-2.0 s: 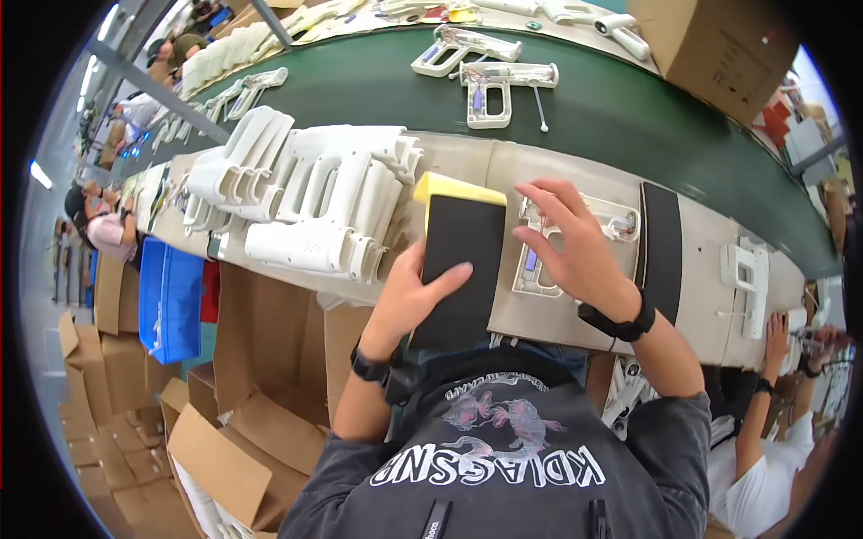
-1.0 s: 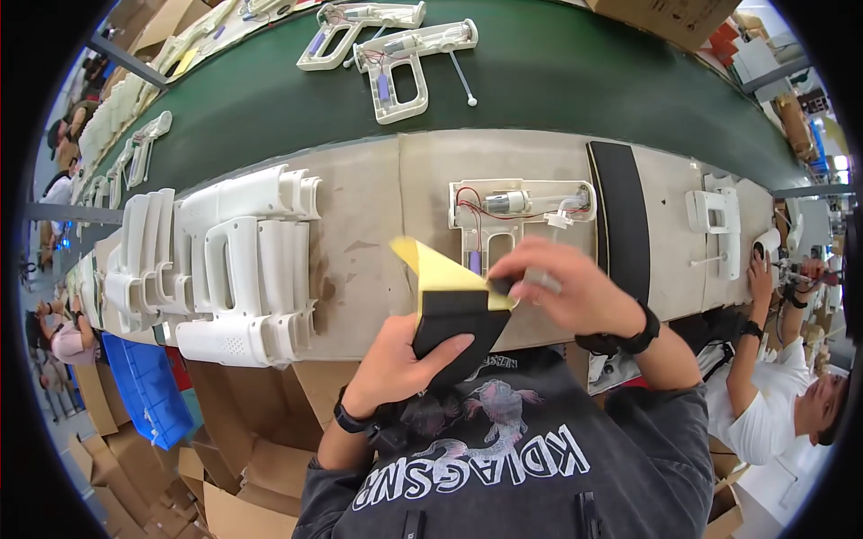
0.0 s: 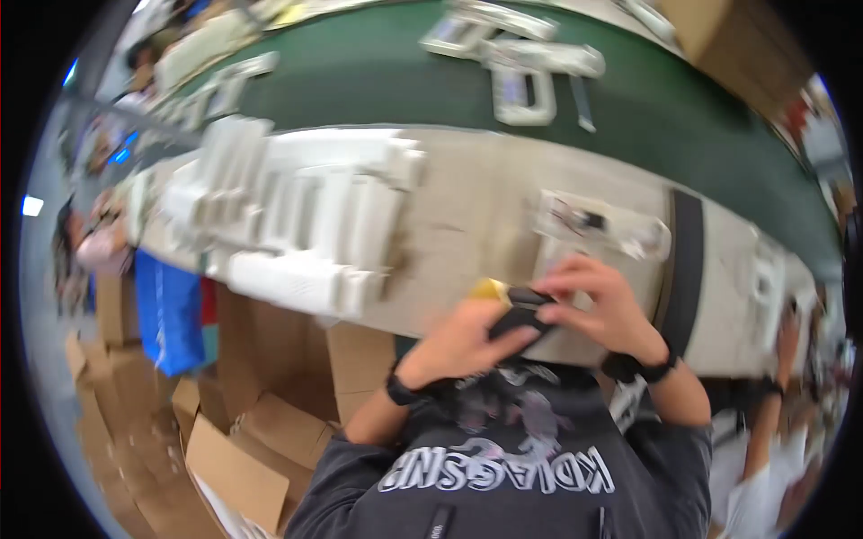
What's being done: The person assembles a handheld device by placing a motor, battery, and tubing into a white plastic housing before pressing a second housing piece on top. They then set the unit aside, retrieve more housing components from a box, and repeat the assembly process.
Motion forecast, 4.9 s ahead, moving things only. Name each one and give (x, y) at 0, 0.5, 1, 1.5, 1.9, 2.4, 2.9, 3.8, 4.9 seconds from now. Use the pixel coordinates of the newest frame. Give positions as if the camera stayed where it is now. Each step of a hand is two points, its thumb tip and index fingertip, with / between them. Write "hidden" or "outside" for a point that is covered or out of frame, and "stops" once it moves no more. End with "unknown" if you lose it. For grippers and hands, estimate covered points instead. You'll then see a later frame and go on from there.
black foam pad sheet with yellow backing: (507, 313) (534, 327) (489, 266) (481, 254) stops
white housing cover with vent holes: (290, 263) (290, 263) (290, 263) (290, 263) (290, 263) (290, 263) (317, 257) (569, 245) (630, 204)
small black foam pad: (531, 296) (623, 255) (576, 279) (562, 280) (562, 280) (562, 280) (562, 280) hidden hidden
left hand: (530, 335)/(534, 314) (534, 354)/(532, 327) (484, 250)/(463, 210) (524, 296)/(529, 264) (560, 318)/(579, 246) (551, 323)/(563, 267) (375, 222)/(347, 219) (543, 330)/(590, 332) (625, 272)/(635, 245)
right hand: (545, 322)/(539, 289) (622, 273)/(617, 247) (598, 287)/(573, 272) (645, 266)/(629, 241) (641, 272)/(641, 252) (652, 268)/(646, 255) (655, 256)/(649, 246) (676, 277)/(690, 206) (681, 255)/(701, 214)

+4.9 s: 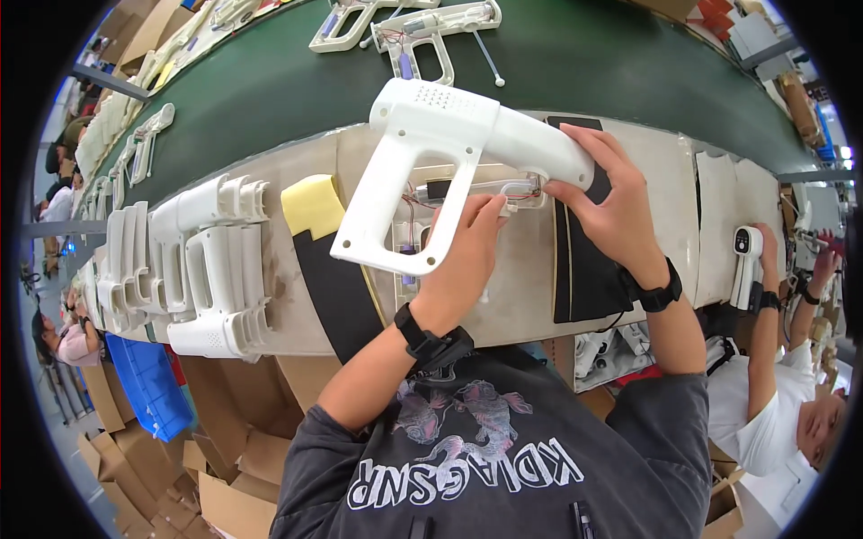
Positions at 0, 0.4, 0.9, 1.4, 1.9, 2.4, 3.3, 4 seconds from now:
white housing half with motor, battery and tube: (452, 199) (431, 213) (424, 218) (431, 224) (433, 226) (428, 241) (427, 242) (423, 251)
white housing cover with vent holes: (452, 151) (454, 168) (450, 169) (424, 183) (424, 178) (422, 190) hidden (420, 229)
small black foam pad: (438, 190) (433, 193) (426, 199) (424, 206) (423, 213) (421, 220) (419, 220) hidden
small black foam pad: hidden (404, 271) (410, 278) (421, 273) (429, 275) (419, 281) (401, 293) hidden
left hand: (496, 225)/(497, 190) (498, 221)/(507, 196) (492, 214)/(501, 188) (510, 253)/(497, 198) (515, 251)/(488, 193) (493, 286)/(477, 227) (497, 286)/(500, 227) (513, 290)/(488, 233)
right hand: (551, 184)/(562, 126) (558, 199)/(565, 136) (552, 194)/(558, 129) (521, 178)/(507, 120) (527, 177)/(515, 117) (537, 198)/(530, 134) unknown

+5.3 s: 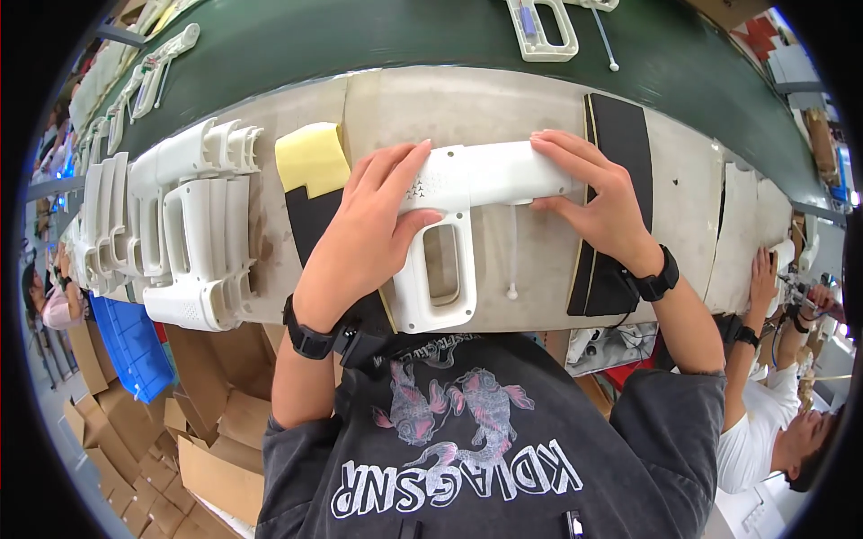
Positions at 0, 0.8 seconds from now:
left hand: (433, 214)/(428, 148) (425, 236)/(427, 162)
right hand: (544, 204)/(533, 138) (544, 210)/(536, 157)

